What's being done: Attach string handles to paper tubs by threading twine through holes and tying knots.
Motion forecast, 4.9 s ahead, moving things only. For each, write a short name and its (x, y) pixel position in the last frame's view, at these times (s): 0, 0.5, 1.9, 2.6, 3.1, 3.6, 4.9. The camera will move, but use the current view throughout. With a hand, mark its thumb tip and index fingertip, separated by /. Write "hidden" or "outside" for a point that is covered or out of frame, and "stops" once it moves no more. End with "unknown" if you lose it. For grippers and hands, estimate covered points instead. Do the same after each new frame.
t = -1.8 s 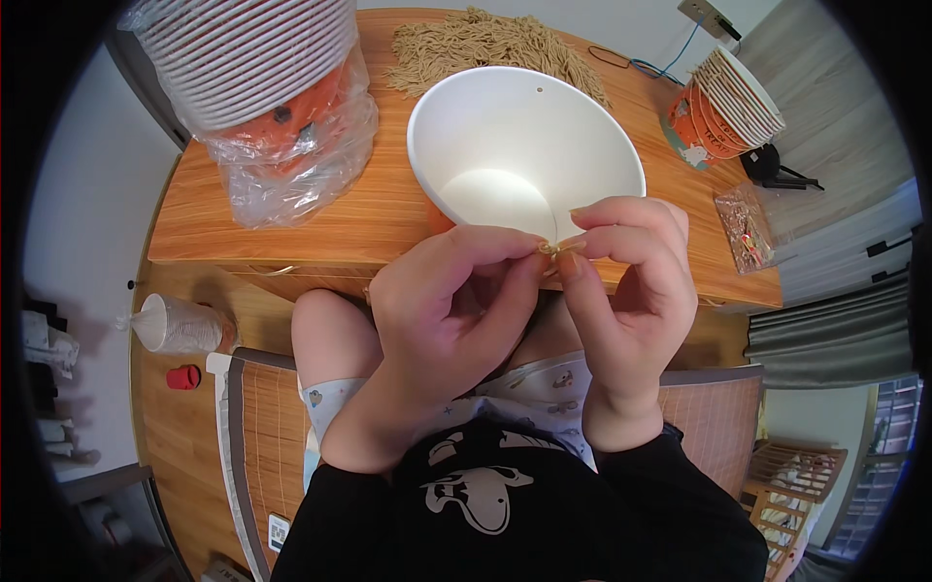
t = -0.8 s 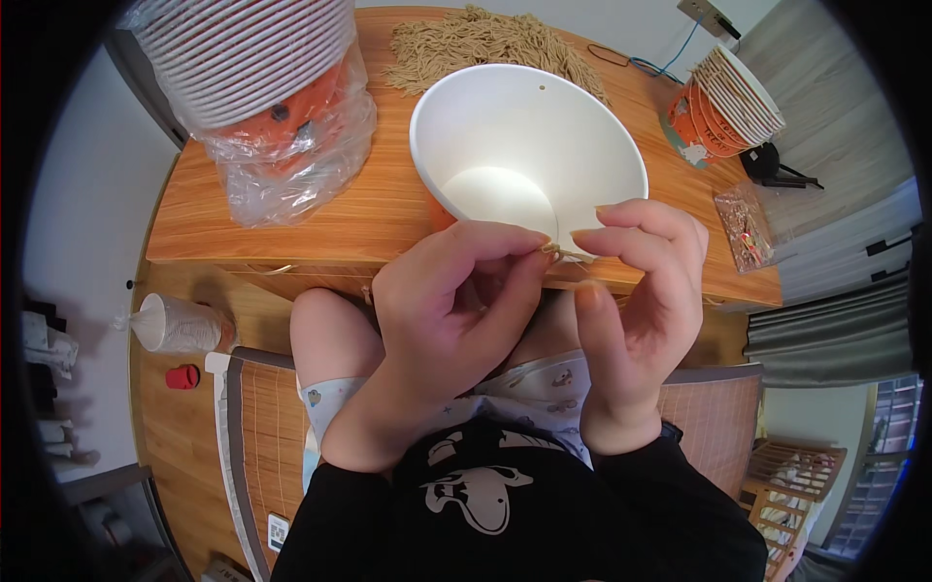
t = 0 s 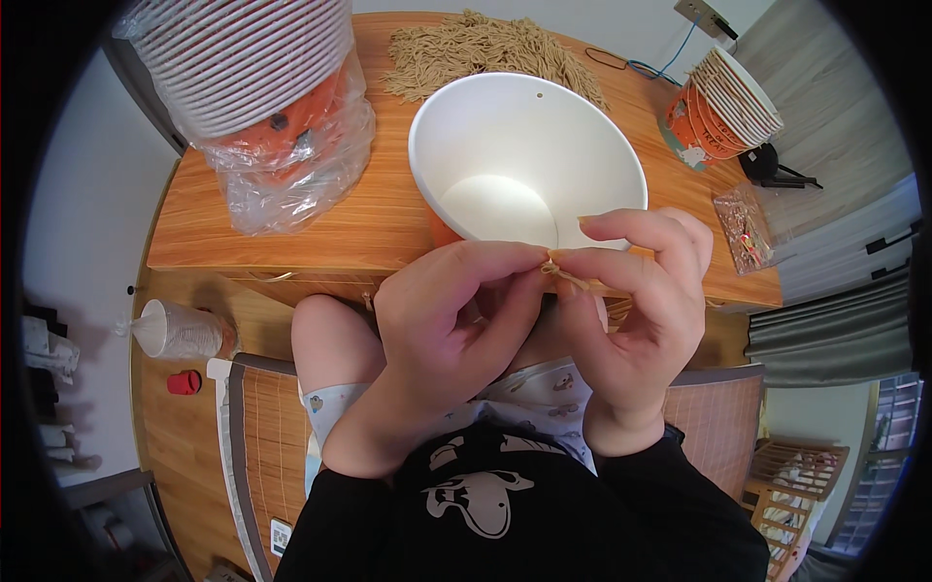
orange paper tub with white interior: (521, 170) (523, 170) (524, 172) (534, 169) (532, 171) (534, 173) (538, 183)
length of tan twine: (562, 274) (565, 278) (558, 270) (568, 271) (567, 277) (553, 297) (568, 302)
left hand: (532, 272)/(532, 255) (536, 276)/(542, 258) (534, 272)/(537, 259) (531, 271)/(532, 264) (535, 263)/(534, 244) (520, 276)/(550, 250) (530, 286)/(548, 290)
right hand: (565, 284)/(566, 265) (570, 284)/(575, 268) (544, 292)/(576, 254) (568, 273)/(585, 260) (552, 295)/(582, 245) (553, 287)/(562, 265) (588, 301)/(608, 292)

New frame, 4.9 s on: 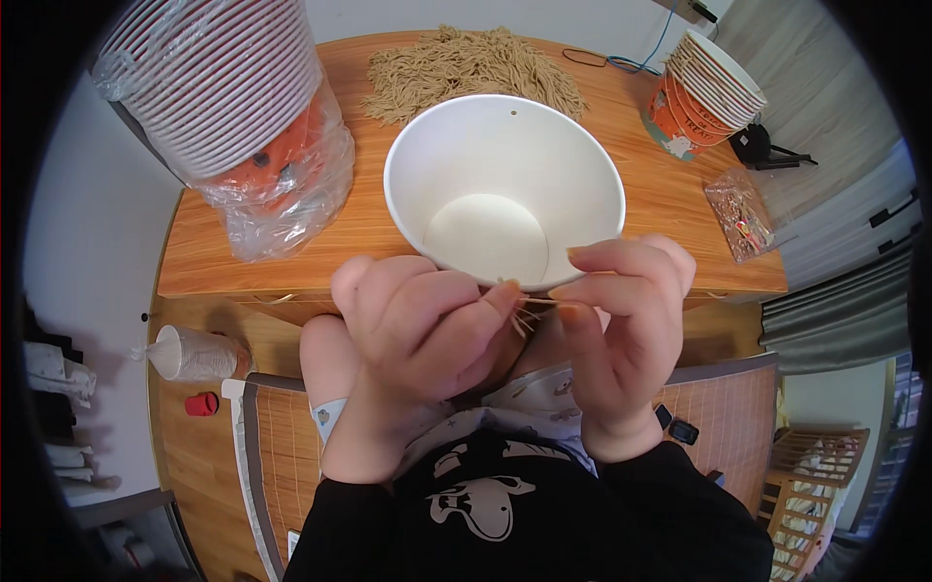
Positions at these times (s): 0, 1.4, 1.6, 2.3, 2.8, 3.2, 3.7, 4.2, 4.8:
orange paper tub with white interior: (501, 192) (491, 315) (502, 257) (463, 219) (468, 205) stops
length of tan twine: (530, 306) (551, 330) (561, 268) (526, 271) (564, 263) (568, 245) (575, 244) (568, 235) (499, 165)
left hand: (496, 293)/(509, 295) (329, 269)/(382, 239) (305, 291)/(266, 212) (496, 402)/(533, 340) (374, 338)/(428, 327) (526, 406)/(518, 405) (519, 405)/(514, 400) (480, 346)/(476, 347) (479, 312)/(479, 323)
right hand: (551, 302)/(566, 292) (699, 330)/(667, 354) (670, 318)/(639, 338) (541, 382)/(540, 356) (555, 353)/(565, 331) (535, 377)/(534, 345) (516, 394)/(521, 384) (529, 374)/(547, 316) (520, 259)/(500, 248)

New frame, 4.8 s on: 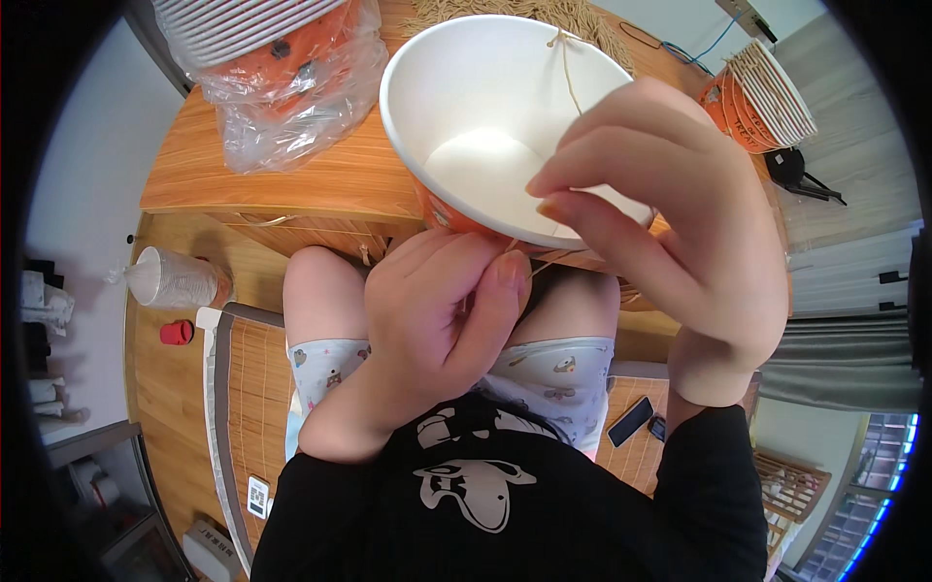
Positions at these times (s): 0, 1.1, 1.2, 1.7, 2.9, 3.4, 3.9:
orange paper tub with white interior: (517, 138) (519, 133) (523, 135) (524, 125) stops
length of tan twine: (574, 96) (622, 180) (635, 195) (637, 194) (628, 190) (639, 195) (637, 195)
left hand: (517, 261)/(511, 275) (465, 257)/(463, 258) (489, 258)/(478, 254) (477, 251)/(472, 238) (497, 246)/(492, 218) (509, 262)/(528, 225) (505, 255)/(505, 224)
right hand: (584, 206)/(568, 185) (536, 292)/(530, 280) (524, 298)/(518, 288) (483, 312)/(502, 272) (518, 276)/(549, 245) (525, 287)/(539, 266) (535, 259)/(543, 238)

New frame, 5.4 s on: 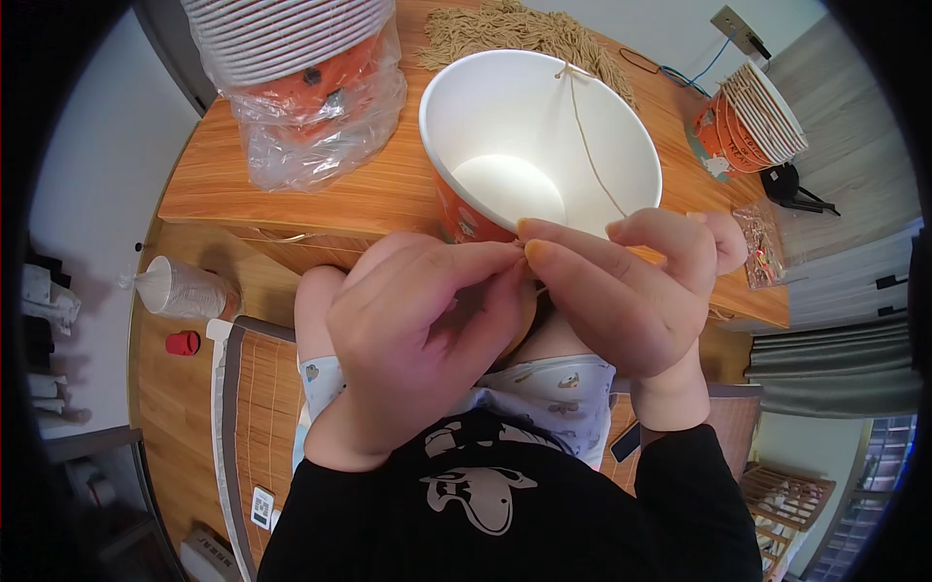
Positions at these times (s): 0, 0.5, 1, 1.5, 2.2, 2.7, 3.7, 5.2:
length of tan twine: (615, 205) (614, 205) (611, 203) (613, 205) (633, 212) (643, 218) (625, 204) (633, 210)
left hand: (506, 273)/(509, 253) (503, 268)/(504, 238) (515, 264)/(506, 251) (517, 267)/(509, 241) (528, 303)/(536, 235) (536, 271)/(539, 218) (528, 256)/(529, 237) (538, 266)/(535, 249)
right hand: (550, 269)/(540, 247) (545, 276)/(556, 260) (548, 269)/(564, 269) (556, 247)/(607, 228) (568, 267)/(582, 263) (566, 275)/(585, 276) (567, 251)/(608, 214) (567, 253)/(626, 227)

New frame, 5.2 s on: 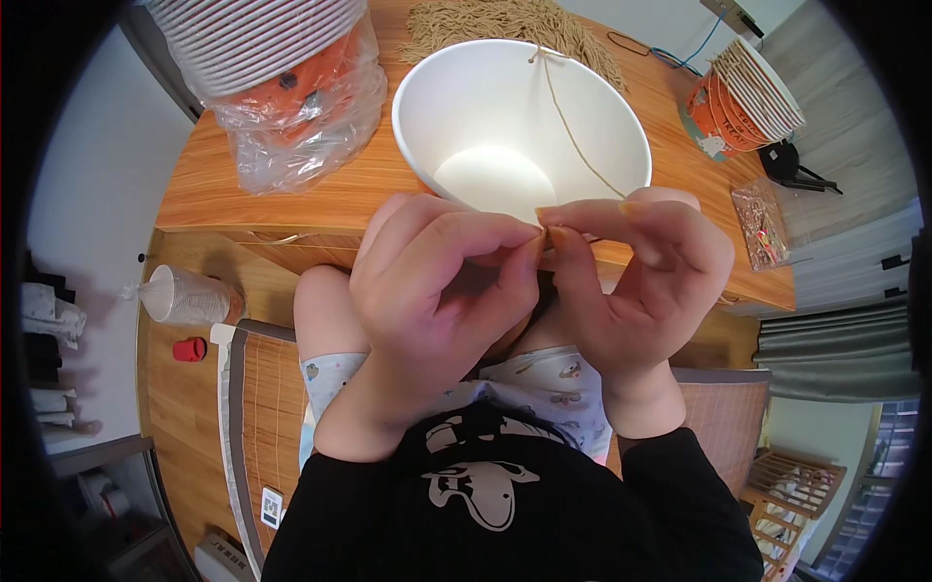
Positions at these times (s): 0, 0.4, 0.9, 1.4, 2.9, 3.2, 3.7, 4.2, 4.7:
length of tan twine: (613, 189) (600, 178) (609, 187) (625, 190) (629, 181) (630, 179) stops
left hand: (519, 253)/(511, 235) (516, 244)/(512, 232) (511, 240)/(513, 224) (518, 237)/(533, 222) (548, 248)/(555, 229) (547, 249)/(555, 234) (538, 244)/(553, 231) stops
right hand: (547, 237)/(604, 206) (570, 230)/(641, 187) (545, 237)/(583, 212) (574, 251)/(669, 216) (579, 249)/(598, 237) (588, 250)/(602, 236) (613, 268)/(642, 248) (585, 250)/(609, 229) (581, 236)/(597, 229)

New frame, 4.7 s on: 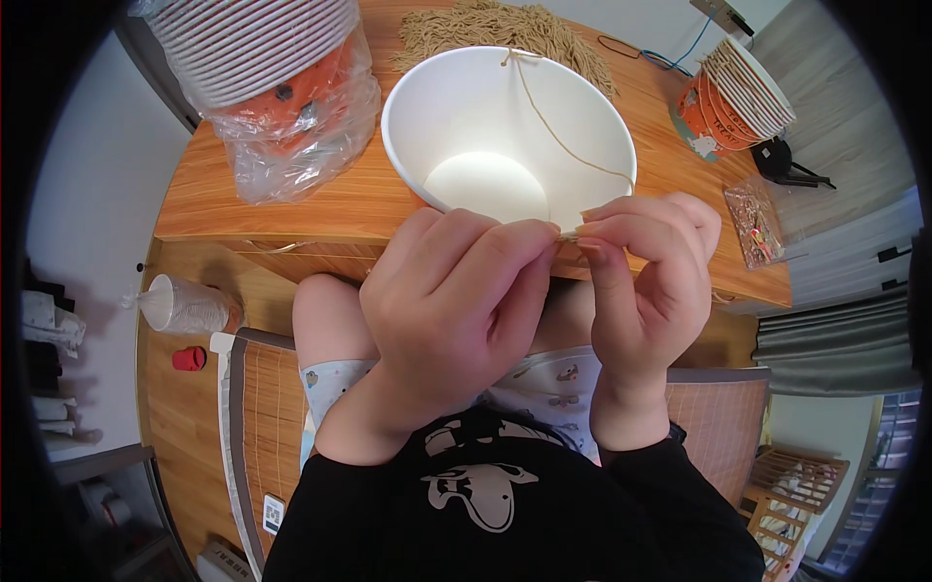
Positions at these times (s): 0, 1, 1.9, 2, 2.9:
orange paper tub with white interior: (505, 145) (524, 140) (531, 149) (531, 149) (510, 149)
length of tan twine: (619, 176) (604, 168) (602, 211) (603, 215) (540, 73)
left hand: (532, 246)/(542, 234) (538, 234)/(552, 194) (534, 270)/(563, 240) (531, 270)/(560, 240) (388, 189)/(355, 131)
right hand: (571, 239)/(586, 232) (569, 247)/(592, 228) (588, 307)/(650, 299) (586, 308)/(648, 299) (596, 204)/(598, 163)

